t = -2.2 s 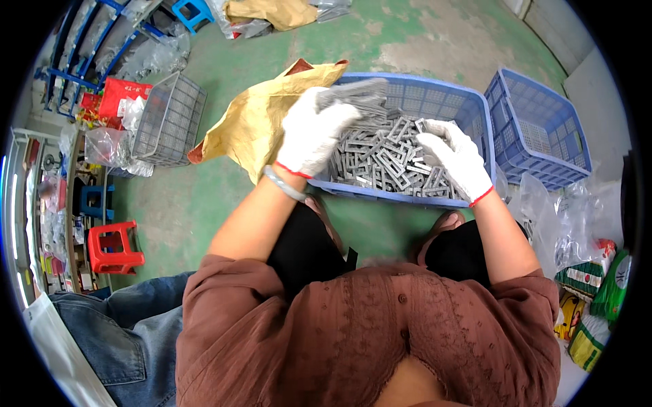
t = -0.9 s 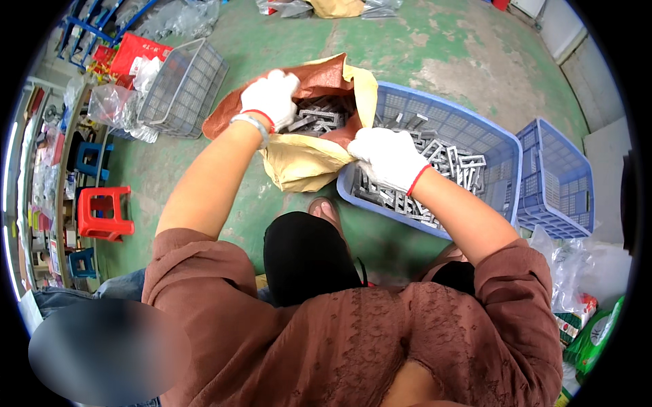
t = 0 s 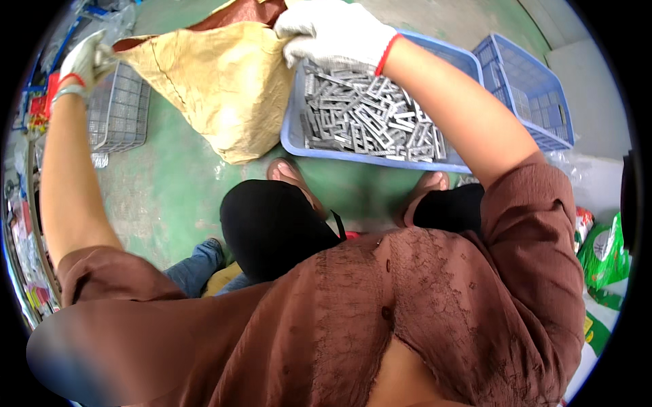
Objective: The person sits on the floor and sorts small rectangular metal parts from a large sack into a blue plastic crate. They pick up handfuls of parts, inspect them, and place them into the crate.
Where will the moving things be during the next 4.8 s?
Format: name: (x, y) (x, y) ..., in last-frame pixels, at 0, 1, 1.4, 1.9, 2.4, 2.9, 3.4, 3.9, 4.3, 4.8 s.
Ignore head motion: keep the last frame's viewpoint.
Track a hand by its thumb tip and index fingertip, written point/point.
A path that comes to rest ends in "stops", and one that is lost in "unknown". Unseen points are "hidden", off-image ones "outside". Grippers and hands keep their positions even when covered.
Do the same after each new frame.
yellow woven sack: (224, 81) (225, 62) stops
rectangular metal frame: hidden hidden hidden hidden hidden hidden hidden hidden (418, 74) (398, 54)
rectangular metal frame: hidden hidden hidden hidden hidden hidden hidden (412, 100) (450, 112) (474, 156)
left hand: (101, 28)/(104, 44) (377, 115)/(368, 112) (375, 119)/(367, 116) (369, 128)/(360, 125) (372, 132)/(365, 127) (377, 130)/(365, 131) (370, 131)/(359, 131) (374, 115)/(356, 112) (370, 49)/(374, 86) (364, 40)/(365, 23)
right hand: (293, 55)/(282, 38) (405, 113)/(439, 102) (405, 113)/(435, 102) (405, 110)/(423, 110) (416, 111)/(429, 107) (409, 111)/(426, 106) (409, 110)/(418, 107) (409, 103)/(405, 100) (452, 130)/(424, 99) (476, 181)/(438, 130)

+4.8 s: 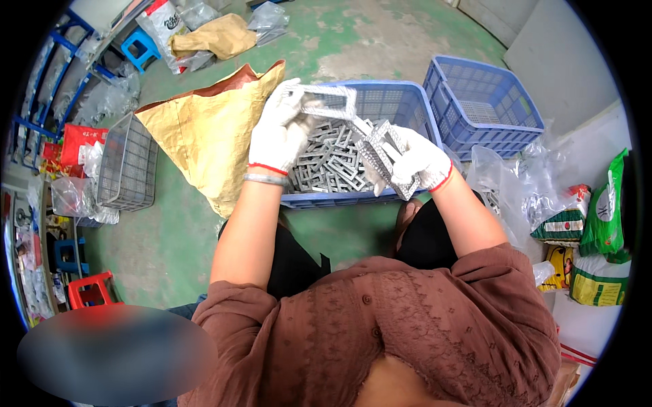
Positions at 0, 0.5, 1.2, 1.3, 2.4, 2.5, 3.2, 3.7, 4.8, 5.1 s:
rectangular metal frame: (324, 101) (324, 97) (340, 94) (339, 94) (343, 103) (344, 104) (344, 107) (342, 107) (361, 130) (361, 131)
rectangular metal frame: (395, 158) (408, 100) (405, 98) (405, 99) (403, 101) (402, 101) (405, 100) (407, 100) (388, 101) (387, 101)
rectangular metal frame: hidden (392, 93) (388, 90) (388, 90) (385, 91) (385, 91) (387, 90) (389, 88) (369, 92) (367, 91)
left hand: (295, 97)/(297, 84) (289, 102)/(293, 91) (295, 95)/(313, 86) (296, 95)/(313, 87) (320, 117)/(325, 97) (319, 117)/(326, 97) (317, 121)/(328, 100) (314, 120)/(326, 100) (358, 138)/(372, 145) (355, 133)/(370, 141)
right hand: (399, 176)/(362, 148) (416, 93)/(379, 84) (409, 93)/(381, 90) (410, 93)/(382, 89) (402, 100)/(377, 87) (402, 100)/(378, 83) (407, 96)/(381, 84) (410, 95)/(380, 86) (383, 94)/(372, 90) (386, 94)/(367, 88)

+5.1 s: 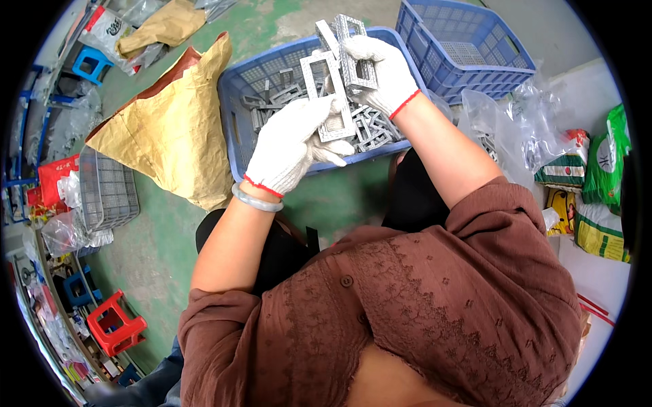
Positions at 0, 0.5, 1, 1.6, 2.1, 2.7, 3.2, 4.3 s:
rectangular metal frame: (327, 96) (326, 97) (328, 98) (328, 99) (327, 99) (328, 99) (330, 95) (337, 84)
rectangular metal frame: (356, 53) (355, 54) (358, 53) (365, 49) (365, 50) (365, 51) (367, 50) (386, 47)
rectangular metal frame: (329, 45) (328, 46) (331, 44) (338, 44) (338, 43) (338, 45) (340, 44) (361, 35)
left hand: (320, 100)/(340, 104) (318, 104)/(337, 104) (319, 104)/(336, 106) (322, 109)/(337, 109) (322, 108)/(337, 107) (322, 107)/(337, 109) (320, 104)/(339, 105) (316, 86)/(339, 88)
right hand: (353, 44)/(328, 41) (351, 43)/(324, 43) (353, 43)/(326, 42) (361, 45)/(333, 38) (362, 42)/(332, 35) (361, 44)/(340, 39) (360, 43)/(342, 40) (386, 38)/(358, 32)

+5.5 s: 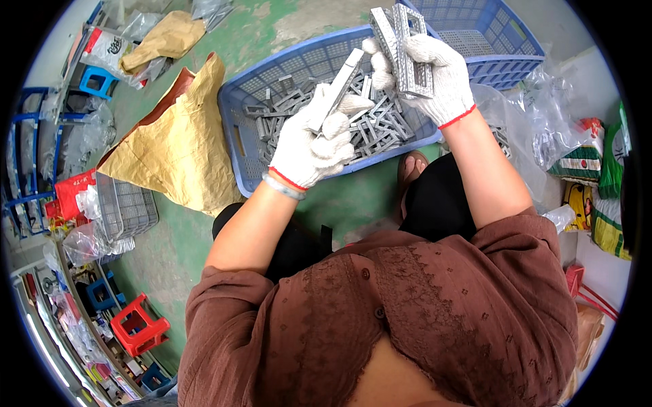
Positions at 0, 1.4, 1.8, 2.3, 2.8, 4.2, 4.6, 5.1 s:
rectangular metal frame: (337, 90) (342, 92) (344, 90) (347, 90) (350, 90) (352, 92) (342, 94) (464, 108)
rectangular metal frame: (414, 53) (397, 53) (392, 55) (392, 54) (396, 54) (397, 55) (404, 47) (442, 27)
rectangular metal frame: (386, 41) (372, 45) (364, 45) (363, 44) (365, 42) (367, 44) (378, 36) outside
left hand: (316, 89)/(369, 102) (324, 85)/(355, 96) (328, 94)/(351, 94) (334, 100)/(350, 93) (340, 106)/(356, 94) (346, 102)/(356, 98) (339, 104)/(351, 100) (464, 91)/(467, 104)
right hand: (412, 40)/(381, 37) (394, 44)/(360, 36) (389, 52)/(375, 47) (389, 47)/(378, 48) (392, 44)/(383, 48) (395, 46)/(383, 48) (399, 39)/(381, 33) (447, 10)/(423, 6)

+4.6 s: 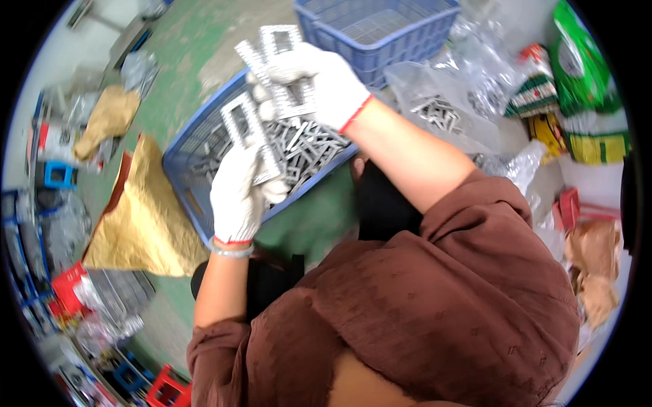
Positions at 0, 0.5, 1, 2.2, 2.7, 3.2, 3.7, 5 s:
rectangular metal frame: (252, 137) (384, 96) hidden hidden hidden hidden hidden hidden
rectangular metal frame: (288, 69) (305, 37) (346, 24) (225, 135) (216, 135) (214, 148) (216, 146) (109, 169)
rectangular metal frame: (260, 71) (276, 18) outside (232, 96) (231, 94) (233, 91) (236, 95) (239, 91)
rectangular metal frame: hidden hidden hidden (257, 142) (242, 136) (251, 138) (251, 137) (242, 126)
left hand: (250, 149)/(264, 138) (378, 79)/(386, 90) (343, 87)/(352, 88) (228, 160)/(242, 138) (213, 165)/(226, 149) (216, 180)/(233, 149) (213, 178)/(233, 148) (110, 179)/(108, 171)
right hand: (279, 65)/(263, 66) (298, 18)/(278, 26) (339, 8)/(316, 11) (237, 120)/(232, 112) (249, 100)/(233, 103) (239, 108)/(239, 109) (243, 109)/(245, 111) (241, 98)/(249, 103)

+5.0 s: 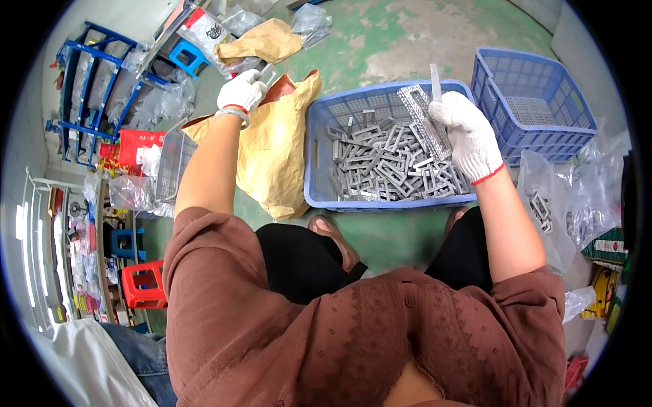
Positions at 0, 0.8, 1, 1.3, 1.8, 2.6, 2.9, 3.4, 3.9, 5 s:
rectangular metal frame: (437, 97) (414, 86) (401, 93) (381, 147) (386, 142) (348, 124) (358, 138) (370, 152) (378, 135) (372, 133)
rectangular metal frame: (425, 122) (414, 125) (410, 135) (405, 183) (412, 173) (421, 148) (422, 127) (407, 152) (394, 147) (383, 148)
left hand: (262, 85)/(262, 79) (216, 178)/(215, 181) (233, 137)/(227, 133) (371, 149)/(378, 117) (362, 140)/(372, 127) (328, 120)/(342, 117) (340, 123)/(354, 126) (352, 112)/(382, 122) (373, 144)/(385, 131) (364, 177)/(379, 132)
right hand: (437, 103)/(438, 110) (418, 109)/(417, 106) (412, 125)/(417, 120) (407, 175)/(413, 166) (413, 129)/(390, 128) (427, 97)/(394, 111) (426, 93)/(396, 110) (424, 93)/(385, 119) (418, 107)/(407, 104) (413, 143)/(421, 78)

